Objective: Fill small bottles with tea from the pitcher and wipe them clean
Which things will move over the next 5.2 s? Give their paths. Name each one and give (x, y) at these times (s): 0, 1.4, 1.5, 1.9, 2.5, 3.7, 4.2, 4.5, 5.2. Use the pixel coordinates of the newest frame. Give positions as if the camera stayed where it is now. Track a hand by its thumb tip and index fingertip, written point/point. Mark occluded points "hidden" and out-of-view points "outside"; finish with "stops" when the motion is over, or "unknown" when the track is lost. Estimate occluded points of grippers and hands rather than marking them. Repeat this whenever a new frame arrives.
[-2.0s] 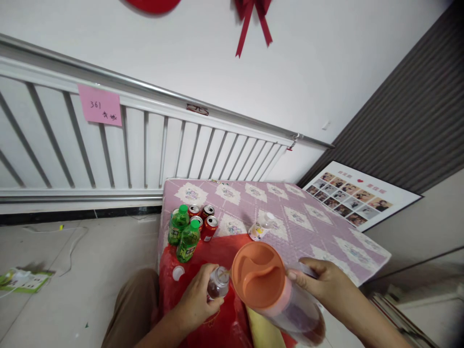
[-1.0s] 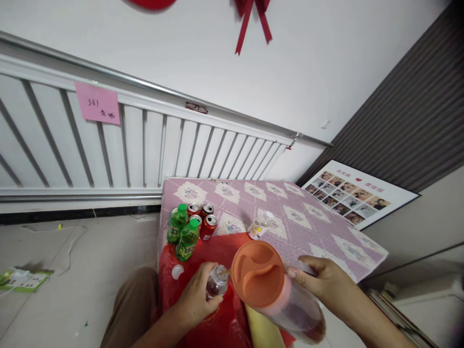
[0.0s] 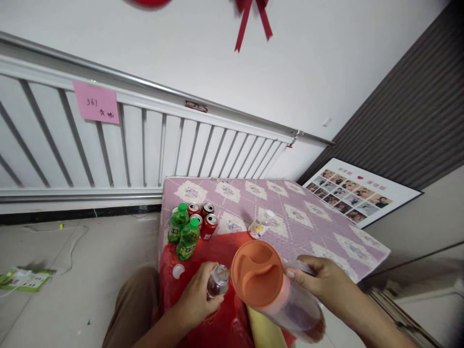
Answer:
clear pitcher with orange lid: (276, 292) (276, 292) (276, 292) (276, 292) (276, 292) (277, 292) (270, 292) (265, 294) (273, 277)
right hand: (281, 266)/(309, 279) (280, 266)/(310, 279) (281, 266)/(309, 279) (281, 267)/(309, 280) (281, 267)/(309, 280) (281, 265)/(308, 279) (279, 268)/(302, 282) (278, 272)/(297, 288) (306, 260)/(316, 284)

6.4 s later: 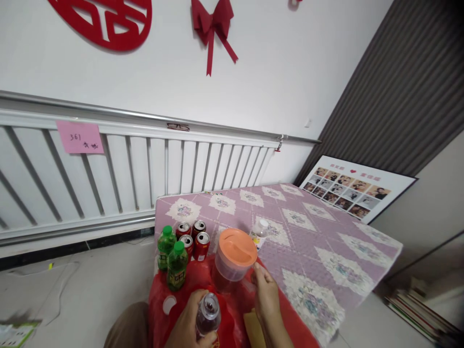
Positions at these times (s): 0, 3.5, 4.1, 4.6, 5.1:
white bottle cap: (169, 304) (236, 320) (219, 300) stops
left hand: (203, 337)/(207, 293) outside/(195, 317) (213, 327)/(211, 292) stops
right hand: (255, 263)/(248, 269) (226, 334)/(226, 309) (219, 310)/(197, 297) (215, 311)/(197, 308) (208, 309)/(213, 299)

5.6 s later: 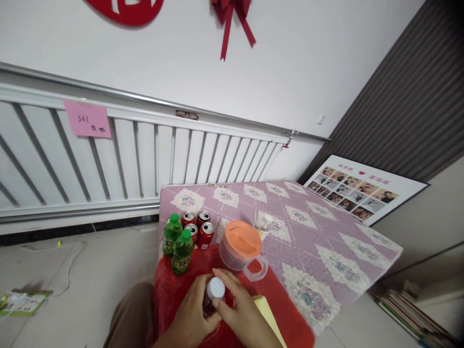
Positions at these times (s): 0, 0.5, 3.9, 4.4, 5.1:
rolled yellow cloth: (269, 319) (269, 319) (233, 275) (216, 316) (244, 325)
right hand: (220, 302)/(213, 270) (214, 301)/(218, 270) (241, 289)/(245, 262) (223, 327)/(219, 312) (245, 330)/(250, 304)

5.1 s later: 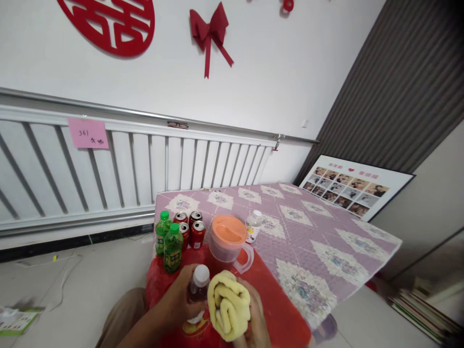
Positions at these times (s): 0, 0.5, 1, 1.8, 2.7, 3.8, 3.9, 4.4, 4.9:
small clear tea bottle: (197, 288) (196, 288) (194, 285) (192, 286) (192, 296) stops
white bottle cap: (201, 275) (199, 273) (198, 273) (196, 275) (196, 279) stops
rolled yellow cloth: (228, 304) (214, 325) (206, 311) (205, 314) (214, 311) (225, 313) (225, 308) (219, 316) (219, 310)
left hand: (207, 304)/(206, 272) (201, 303)/(201, 266) (202, 290)/(200, 274) (201, 298)/(199, 269) (185, 308)/(198, 272) (186, 305)/(195, 267) (189, 305)/(193, 267) (186, 310)/(198, 275) (195, 306)/(194, 275)
right hand: (229, 309)/(233, 284) (218, 326)/(219, 304) (211, 312)/(212, 291) (208, 319)/(208, 297) (220, 293)/(217, 284) (233, 295)/(233, 282) (236, 291)/(234, 276) (222, 295)/(218, 286) (226, 291)/(222, 278)

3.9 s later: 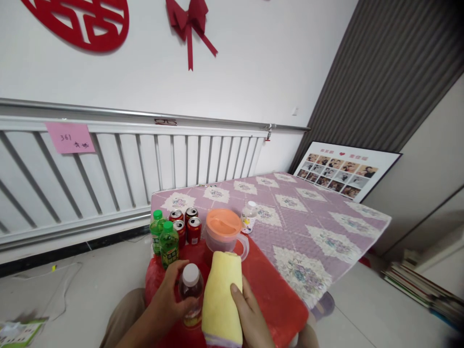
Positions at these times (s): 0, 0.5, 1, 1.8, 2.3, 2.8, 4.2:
rolled yellow cloth: (223, 299) (218, 306) (217, 301) (218, 302) (220, 298) (220, 307) (218, 308)
right hand: (232, 281)/(231, 267) (220, 286)/(216, 278) (223, 282)/(219, 270) (220, 279)/(214, 272) (224, 276)/(220, 266) (222, 288)/(221, 278) (220, 288)/(217, 278)

